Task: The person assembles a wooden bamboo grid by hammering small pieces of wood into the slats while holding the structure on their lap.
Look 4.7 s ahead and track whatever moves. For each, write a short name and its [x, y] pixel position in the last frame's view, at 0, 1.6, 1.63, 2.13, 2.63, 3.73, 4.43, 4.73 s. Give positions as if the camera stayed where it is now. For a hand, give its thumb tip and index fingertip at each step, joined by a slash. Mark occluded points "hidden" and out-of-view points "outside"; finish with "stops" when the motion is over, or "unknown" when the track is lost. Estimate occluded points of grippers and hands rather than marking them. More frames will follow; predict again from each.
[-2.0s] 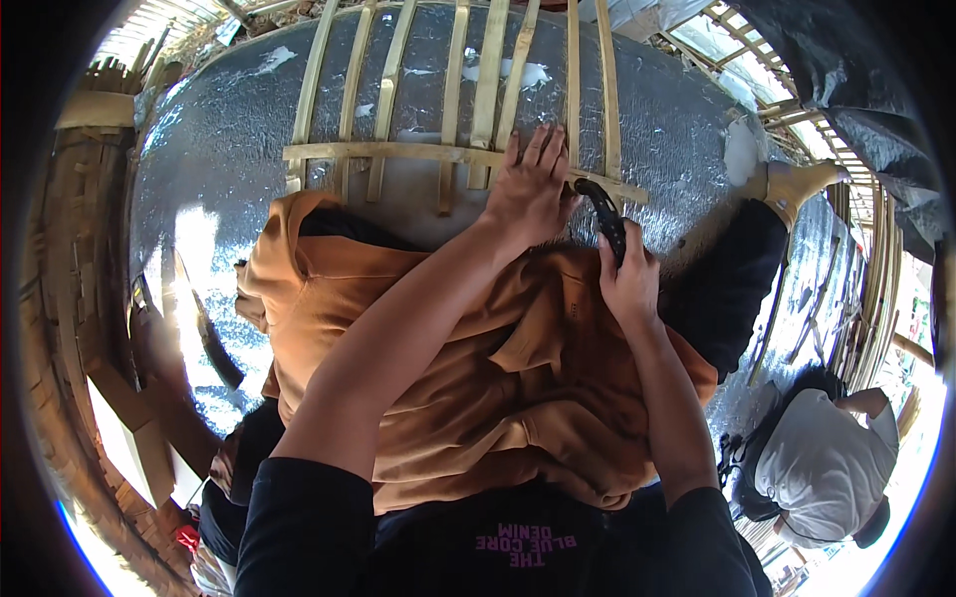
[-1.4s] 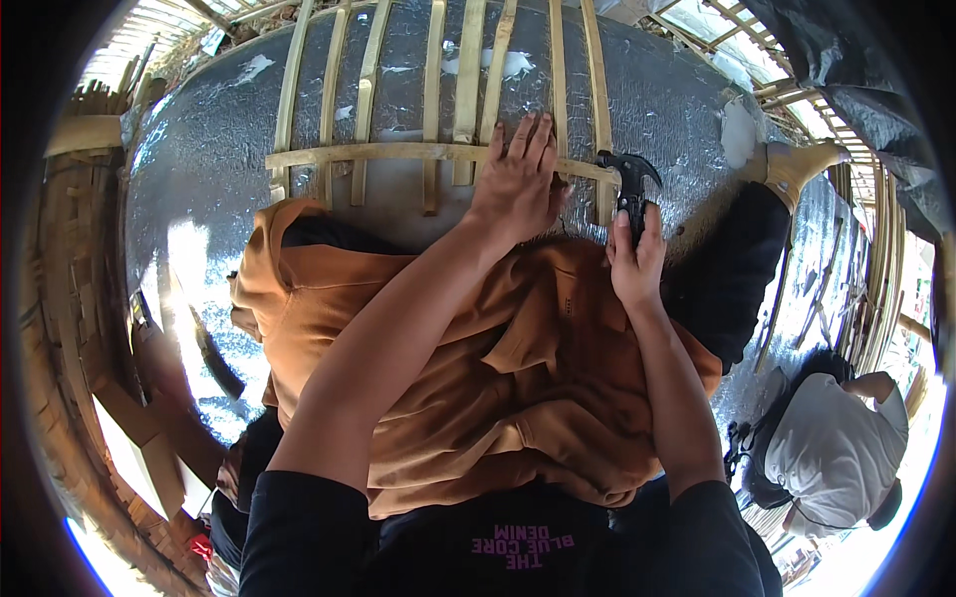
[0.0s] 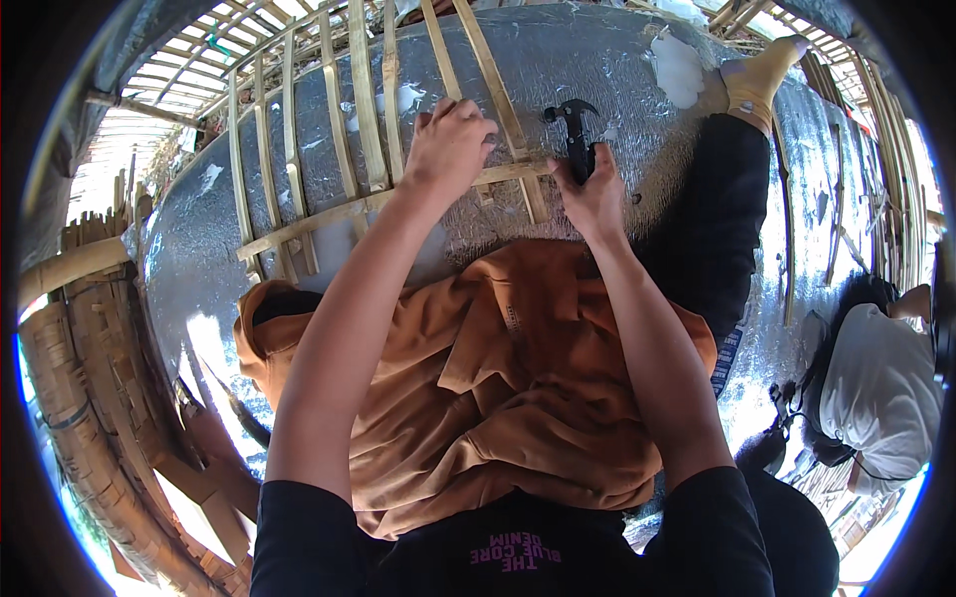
left hand: [486, 145]/[491, 131] [471, 170]/[467, 163] [471, 170]/[467, 163] [470, 168]/[466, 161] [472, 169]/[468, 162] [476, 172]/[469, 165] stops

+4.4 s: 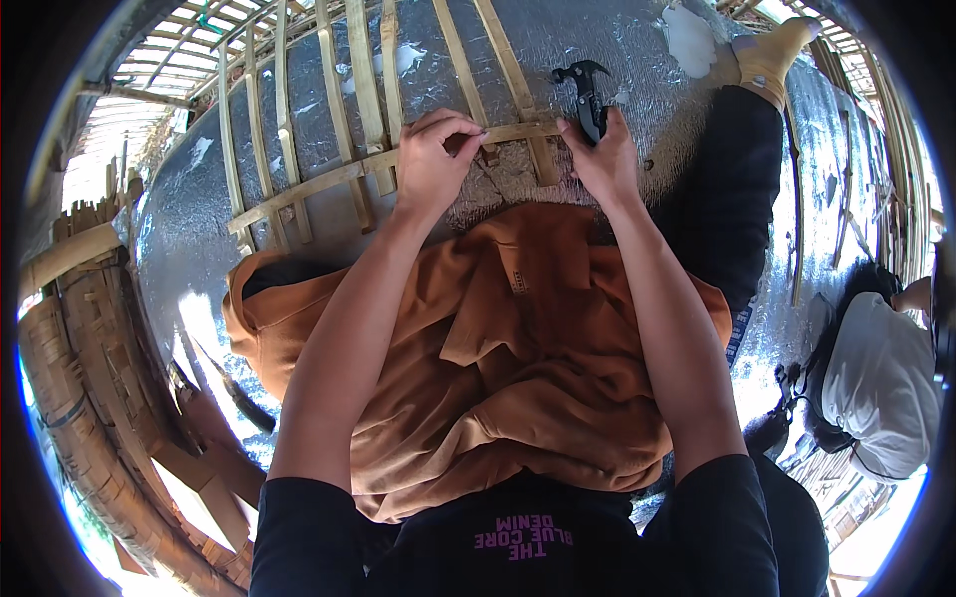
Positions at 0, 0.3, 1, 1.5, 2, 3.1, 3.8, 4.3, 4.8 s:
black multi-tool claw hammer: [589, 99] [592, 93] [527, 148] [521, 147] [522, 142] [545, 126] [545, 126] [543, 128] [536, 139]
left hand: [479, 133]/[476, 130] [478, 136]/[474, 132] [482, 138]/[473, 129] [482, 138]/[473, 130] [484, 139]/[478, 132] [500, 158]/[483, 100] [495, 155]/[479, 98] [494, 156]/[463, 95] [507, 153]/[451, 85]
right hand: [559, 122]/[585, 127] [579, 121]/[601, 114] [537, 179]/[552, 158] [535, 182]/[547, 153] [537, 171]/[553, 142] [549, 151]/[561, 139] [548, 150]/[558, 136] [546, 150]/[558, 139] [542, 167]/[555, 143]

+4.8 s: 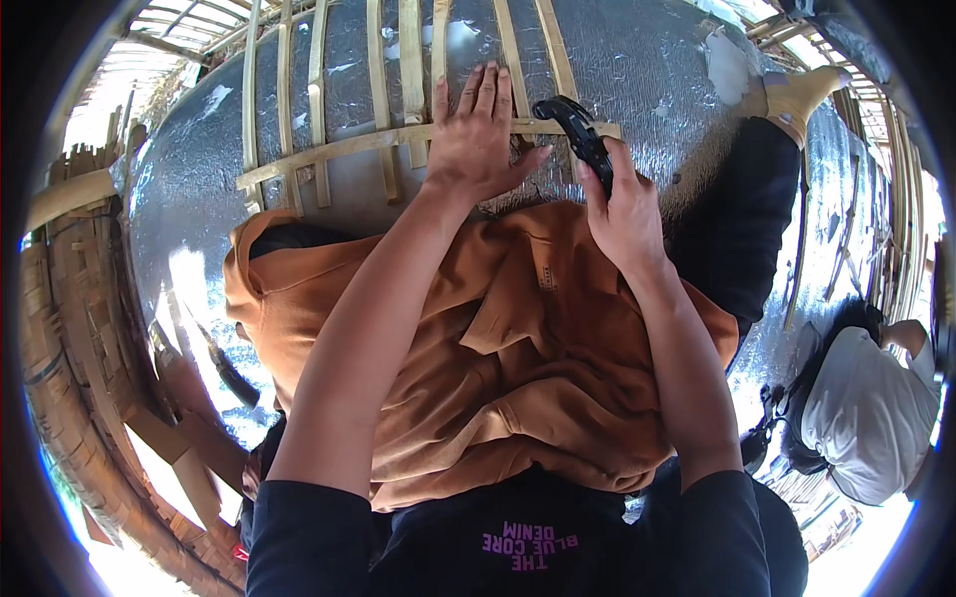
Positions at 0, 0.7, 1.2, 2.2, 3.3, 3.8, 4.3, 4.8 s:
black multi-tool claw hammer: [581, 136] [572, 145] [575, 145] [574, 150] [564, 152] [571, 147] [582, 149] [566, 151]
right hand: [583, 165]/[599, 143] [578, 178]/[596, 154] [576, 177]/[596, 155] [567, 187]/[591, 162] stops

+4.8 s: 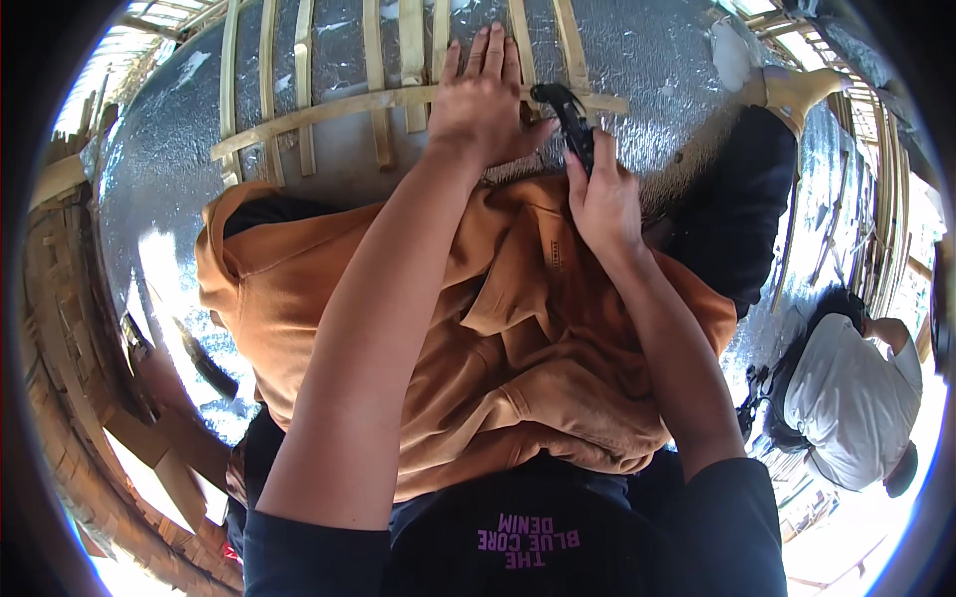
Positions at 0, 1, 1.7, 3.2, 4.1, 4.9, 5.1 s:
black multi-tool claw hammer: [572, 121] [599, 117] [619, 115] [629, 129] [597, 116] [637, 124] [607, 117]

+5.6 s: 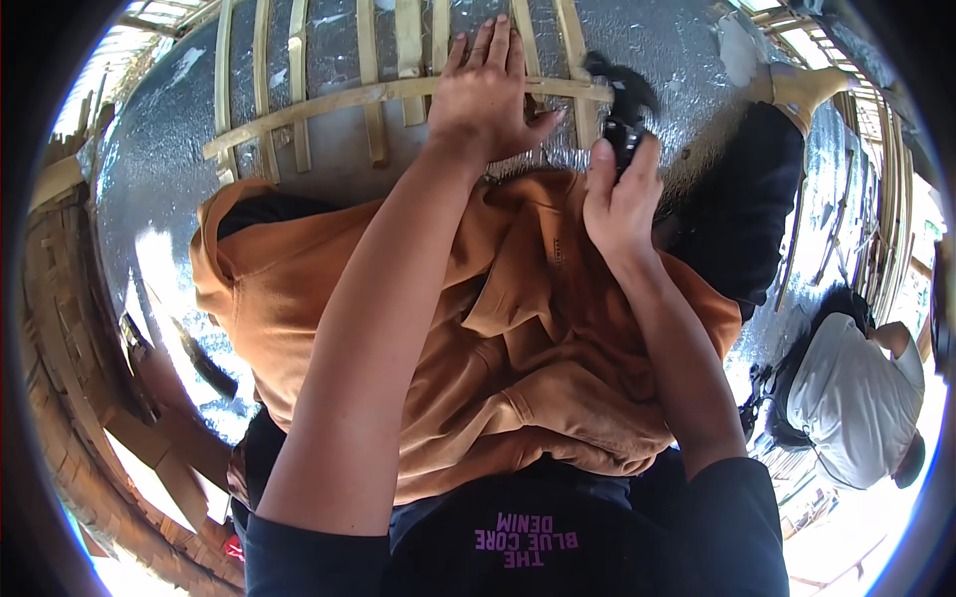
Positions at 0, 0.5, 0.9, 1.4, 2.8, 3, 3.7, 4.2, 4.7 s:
black multi-tool claw hammer: [626, 109] [631, 110] [595, 110] [599, 112] [583, 112] [625, 89] [628, 85] [621, 82] [639, 88]
left hand: [552, 103]/[511, 24] [553, 105]/[511, 26] [551, 106]/[509, 26] [551, 109]/[509, 30] [555, 108]/[512, 31] [557, 111]/[511, 27] [483, 97]/[462, 33] [486, 94]/[479, 42] [509, 102]/[488, 38]
right hand: [589, 140]/[619, 130] [587, 144]/[611, 133] [578, 144]/[607, 133] [583, 143]/[610, 132] [583, 131]/[608, 126] [612, 114]/[623, 122] [590, 104]/[623, 119] [581, 120]/[626, 118] [612, 106]/[639, 110]

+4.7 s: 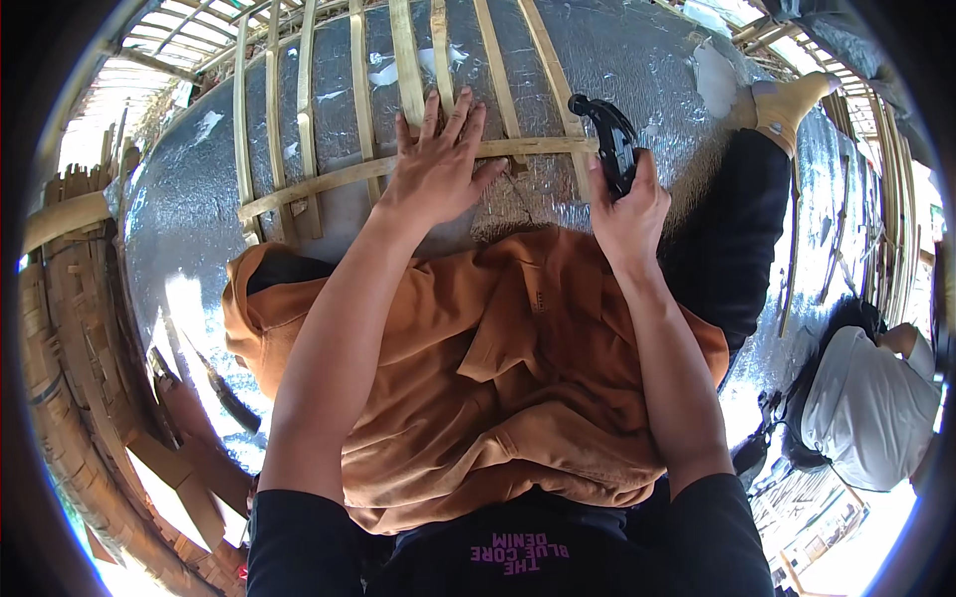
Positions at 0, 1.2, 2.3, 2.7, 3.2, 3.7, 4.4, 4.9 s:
black multi-tool claw hammer: [614, 142] [578, 149] [562, 113] [563, 110] [556, 112] stops
right hand: [590, 163]/[617, 163] [547, 177]/[555, 159] [542, 148]/[557, 137] [541, 148]/[556, 137] [535, 149]/[552, 139] stops

